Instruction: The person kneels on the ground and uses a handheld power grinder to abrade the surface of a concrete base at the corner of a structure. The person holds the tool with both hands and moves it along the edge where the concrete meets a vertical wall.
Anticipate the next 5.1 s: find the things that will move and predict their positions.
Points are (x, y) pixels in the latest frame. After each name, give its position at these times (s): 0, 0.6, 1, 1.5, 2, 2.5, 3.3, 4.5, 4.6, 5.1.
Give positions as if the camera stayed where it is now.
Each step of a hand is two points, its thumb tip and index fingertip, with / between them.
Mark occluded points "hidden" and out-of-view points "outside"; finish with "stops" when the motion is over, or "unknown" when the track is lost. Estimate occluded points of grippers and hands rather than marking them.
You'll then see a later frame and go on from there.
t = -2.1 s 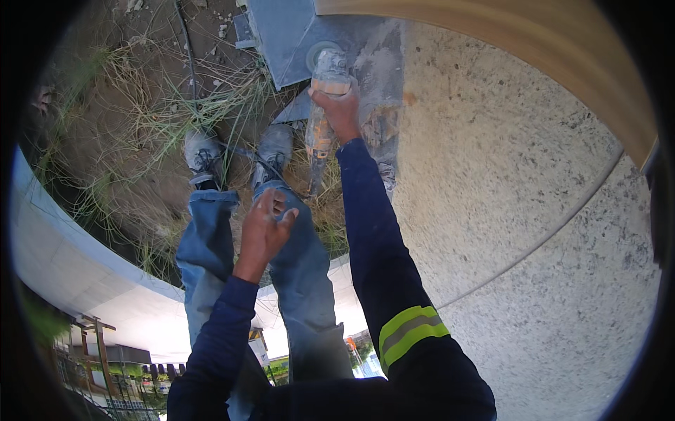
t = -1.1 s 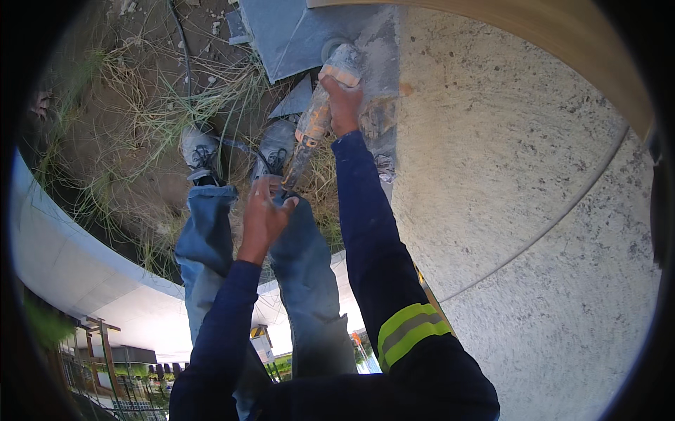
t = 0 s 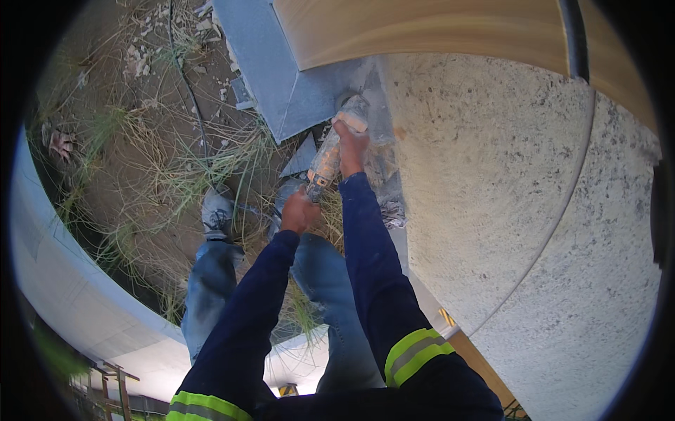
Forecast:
dusty orange angle grinder: (331, 149) (324, 156) (326, 156) (329, 159) (332, 154) (335, 159) (329, 164) (332, 153) (329, 150) (335, 144)
left hand: (314, 204)/(305, 188) (313, 203)/(308, 192) (316, 205)/(309, 197) (321, 210)/(318, 199) (318, 207)/(314, 196) (320, 208)/(317, 200) (315, 212)/(312, 204) (321, 204)/(316, 198) (322, 203)/(317, 196) (324, 198)/(319, 192)
right hand: (335, 120)/(344, 114) (331, 126)/(342, 127) (331, 129)/(349, 132) (332, 131)/(350, 131) (336, 127)/(353, 129) (340, 131)/(356, 131) (332, 135)/(353, 136) (335, 123)/(350, 125) (330, 121)/(348, 123) (341, 115)/(357, 118)

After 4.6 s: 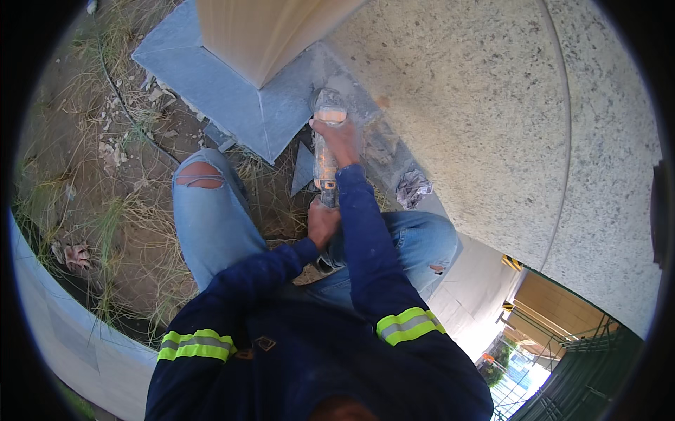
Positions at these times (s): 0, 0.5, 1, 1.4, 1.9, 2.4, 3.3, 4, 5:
dusty orange angle grinder: (327, 149) (330, 142) (332, 139) (330, 135) (337, 133) (329, 132) (339, 128) (318, 131) (329, 122)
left hand: (344, 203)/(337, 199) (343, 198)/(336, 194) (344, 195)/(338, 192) (340, 192)/(335, 192) (345, 185)/(339, 184) (338, 186)/(333, 182) (345, 186)/(343, 189) (342, 189)/(340, 193) (339, 178)/(337, 180)
right hand: (314, 122)/(332, 117) (321, 111)/(338, 108) (320, 110)/(336, 105) (316, 105)/(333, 99) (323, 101)/(340, 97) (313, 101)/(335, 95) (330, 96)/(345, 91) (302, 106)/(320, 96) (316, 89)/(331, 88)

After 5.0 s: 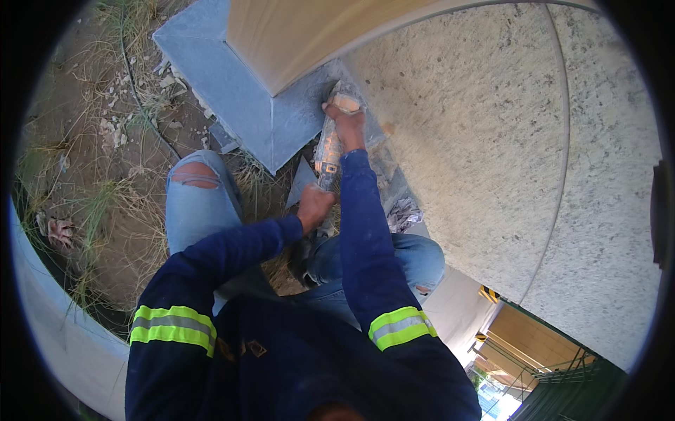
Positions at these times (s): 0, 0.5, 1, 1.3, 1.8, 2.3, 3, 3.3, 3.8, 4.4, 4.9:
dusty orange angle grinder: (331, 139) (321, 140) (317, 138) (322, 136) (321, 129) (329, 128) (323, 136) (326, 144) (323, 146) (328, 145) (326, 152)
right hand: (323, 104)/(337, 104) (310, 106)/(322, 100) (307, 104)/(320, 98) (312, 104)/(323, 100) (312, 97)/(322, 93) (319, 94)/(328, 93) (314, 104)/(325, 99) (316, 110)/(330, 104) (313, 113)/(327, 106) (318, 111)/(336, 106) (316, 118)/(335, 114)

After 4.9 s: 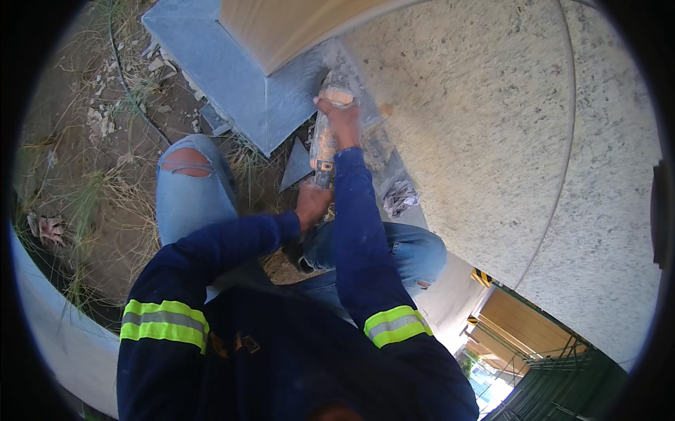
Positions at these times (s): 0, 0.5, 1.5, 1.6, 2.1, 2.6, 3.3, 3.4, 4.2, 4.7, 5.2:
dusty orange angle grinder: (325, 134) (319, 138) (330, 131) (325, 142) (322, 146) (326, 139) (331, 128) (330, 130) (327, 134) (322, 138) (321, 155)
left hand: (330, 189)/(329, 189) (332, 196)/(332, 196) (329, 189)/(329, 189) (329, 197)/(328, 196) (331, 201)/(330, 202) (332, 198)/(330, 194) (331, 184)/(331, 183) (331, 187)/(331, 185) (329, 189)/(328, 188) (325, 194)/(325, 188) (330, 212)/(333, 205)
right hand: (316, 98)/(335, 96) (305, 107)/(326, 99) (324, 96)/(344, 92) (317, 106)/(336, 100) (313, 112)/(328, 105) (318, 105)/(339, 99) (325, 91)/(344, 89) (323, 97)/(342, 92) (321, 98)/(338, 94) (315, 103)/(330, 100) (313, 124)/(334, 118)

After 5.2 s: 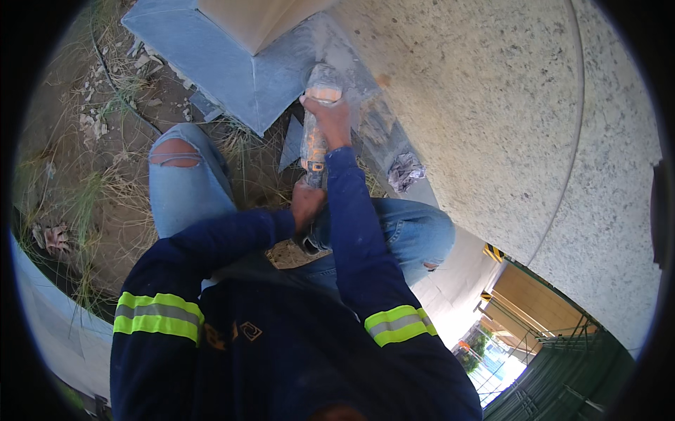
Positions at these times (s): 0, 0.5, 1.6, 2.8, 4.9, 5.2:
dusty orange angle grinder: (315, 131) (314, 121) (324, 124) (326, 110) (323, 127) (325, 125)
left hand: (330, 188)/(332, 181) (325, 178)/(328, 174) (326, 180)/(324, 176) (333, 163)/(331, 161) (329, 186)/(326, 180) (329, 182)/(327, 177)
right hand: (303, 100)/(326, 92) (302, 88)/(322, 82) (315, 99)/(334, 93) (319, 84)/(342, 82) (316, 102)/(338, 94) (318, 100)/(340, 93)

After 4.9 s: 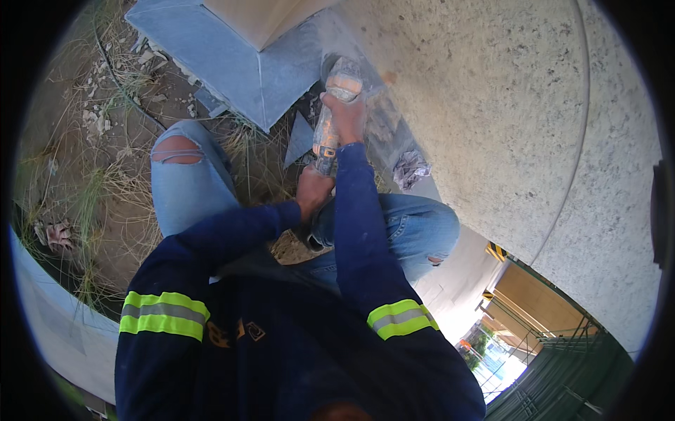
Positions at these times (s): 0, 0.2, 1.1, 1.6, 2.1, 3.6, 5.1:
dusty orange angle grinder: (330, 120) (333, 118) (335, 125) (327, 123) (330, 112) (337, 99) (330, 88)
left hand: (335, 179)/(333, 173) (336, 175)/(334, 170) (333, 180)/(333, 172) (330, 179)/(330, 171) (332, 171)/(330, 166) (335, 155)/(332, 151) (334, 147)/(334, 146)
right hand: (324, 95)/(346, 87) (326, 93)/(348, 86) (328, 99)/(347, 92) (323, 97)/(345, 90) (322, 88)/(342, 80) (329, 74)/(350, 70) (322, 66)/(343, 61)

